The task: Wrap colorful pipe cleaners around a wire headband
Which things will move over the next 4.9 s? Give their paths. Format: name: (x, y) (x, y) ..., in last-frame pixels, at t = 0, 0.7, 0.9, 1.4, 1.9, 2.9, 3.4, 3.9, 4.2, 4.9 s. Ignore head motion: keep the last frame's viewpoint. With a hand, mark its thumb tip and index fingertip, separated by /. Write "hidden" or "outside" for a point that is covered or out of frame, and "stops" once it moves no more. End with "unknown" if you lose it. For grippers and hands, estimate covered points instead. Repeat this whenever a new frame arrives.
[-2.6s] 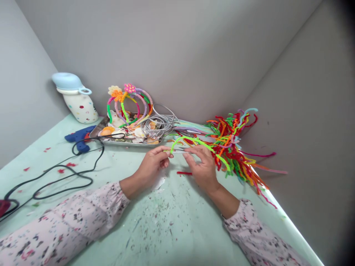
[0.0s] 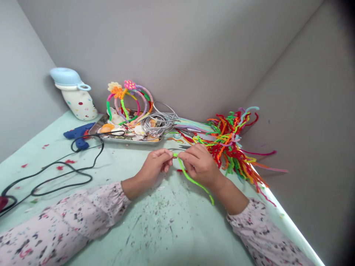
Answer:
neon green pipe cleaner: (187, 177) (186, 178) (186, 176) (183, 178) (183, 177) (179, 170) (177, 165) (177, 160) (175, 159) (170, 155)
silver wire headband: (177, 149) (177, 150) (177, 149) (177, 148) (178, 150) (177, 152) (178, 153) (178, 154) (178, 154) (180, 156)
left hand: (174, 154)/(172, 160) (173, 153)/(171, 159) (173, 153)/(171, 159) (175, 152)/(170, 161) (178, 154)/(173, 160) (175, 153)/(169, 162) (176, 154)/(170, 163) (176, 153)/(171, 163) (175, 152)/(169, 163) (166, 143)/(162, 154)

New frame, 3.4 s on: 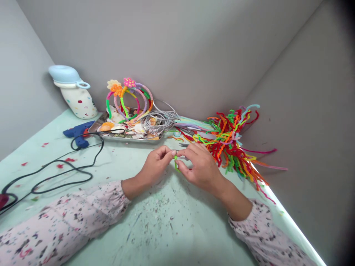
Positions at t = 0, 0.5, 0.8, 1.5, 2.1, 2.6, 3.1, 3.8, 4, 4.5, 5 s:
neon green pipe cleaner: (177, 163) (177, 158) (175, 157) (170, 153) (176, 155) (181, 153) (182, 154) (184, 145) (185, 144) (186, 143) (187, 140)
silver wire headband: (177, 151) (178, 152) (178, 152) (180, 154) (188, 153) (193, 147) (193, 148) (193, 147) (193, 145) (192, 144) (189, 143)
left hand: (176, 152)/(170, 161) (176, 151)/(171, 161) (175, 150)/(168, 161) (166, 141)/(162, 152) (174, 149)/(169, 161) (180, 153)/(174, 163) (183, 158)/(176, 166) (181, 157)/(176, 163) (182, 158)/(179, 163) (180, 158)/(179, 160) (179, 158)/(177, 158)
right hand: (179, 161)/(177, 156) (180, 158)/(178, 157) (180, 159)/(178, 158) (179, 159)/(177, 158) (181, 157)/(178, 155) (185, 154)/(181, 151) (186, 155)/(181, 150) (191, 153)/(186, 151) (192, 150)/(186, 152) (190, 150)/(188, 157) (189, 150)/(187, 157)

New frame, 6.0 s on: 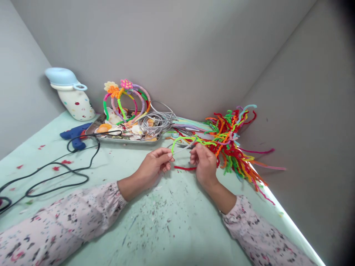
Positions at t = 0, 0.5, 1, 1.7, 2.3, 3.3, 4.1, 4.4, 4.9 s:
neon green pipe cleaner: (187, 138) (189, 144) (196, 157) (194, 139) (194, 143) (194, 153) (193, 162) (193, 161) (191, 166)
silver wire headband: (184, 143) (176, 140) (174, 142) (177, 145) (177, 147) (177, 149) (175, 146) stops
left hand: (174, 155)/(172, 154) (176, 158)/(175, 158) (175, 159)/(175, 161) (171, 153)/(171, 155) (172, 152)/(172, 150) (171, 153)/(172, 148) (167, 146)/(170, 151) (171, 150)/(167, 160) (173, 150)/(168, 160)
right hand: (198, 145)/(192, 153) (174, 164)/(176, 146) (178, 163)/(179, 145) (181, 156)/(178, 152) (181, 155)/(177, 153) (182, 154)/(178, 151) (180, 156)/(176, 156) stops

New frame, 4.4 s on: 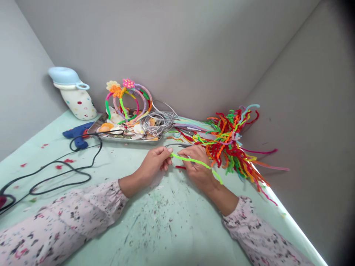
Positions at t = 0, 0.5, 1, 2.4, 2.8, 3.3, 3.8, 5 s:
neon green pipe cleaner: (195, 161) (193, 166) (192, 170) (193, 171) (192, 172) (191, 184) (190, 183) (175, 157)

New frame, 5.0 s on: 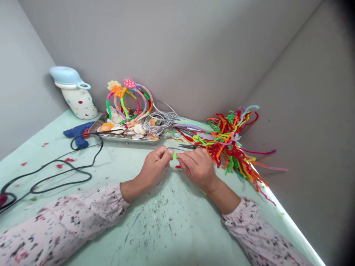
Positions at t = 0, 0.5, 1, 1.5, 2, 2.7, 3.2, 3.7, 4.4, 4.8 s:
neon green pipe cleaner: (175, 157) (176, 157) (176, 157) (179, 149) (179, 148) (181, 146) (181, 144) (183, 145) (194, 141) (195, 144)
left hand: (173, 151)/(167, 163) (173, 151)/(168, 164) (174, 152)/(168, 165) (172, 148)/(171, 161) (174, 150)/(172, 162) (175, 153)/(172, 160) (175, 153)/(175, 158) (175, 155)/(174, 155) (176, 156)/(175, 158) (176, 158)/(177, 156)
right hand: (181, 160)/(177, 157) (181, 160)/(177, 157) (181, 160)/(177, 159) (182, 159)/(181, 157) (181, 161)/(179, 159) (180, 160)/(180, 159) (181, 160)/(180, 158) (180, 159)/(179, 159) (180, 160)/(180, 146) (182, 159)/(179, 151)

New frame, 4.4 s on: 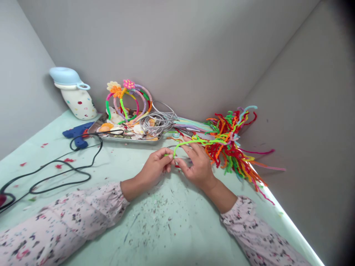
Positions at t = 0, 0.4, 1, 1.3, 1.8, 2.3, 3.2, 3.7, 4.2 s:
neon green pipe cleaner: (193, 141) (194, 144) (194, 145) (193, 147) (195, 145) (196, 151) (194, 165) (195, 171) (194, 175)
right hand: (179, 160)/(179, 146) (181, 160)/(178, 151) (181, 160)/(177, 153) (179, 161)/(176, 155) (181, 159)/(178, 156) (180, 159)/(178, 160) (180, 161)/(176, 161) stops

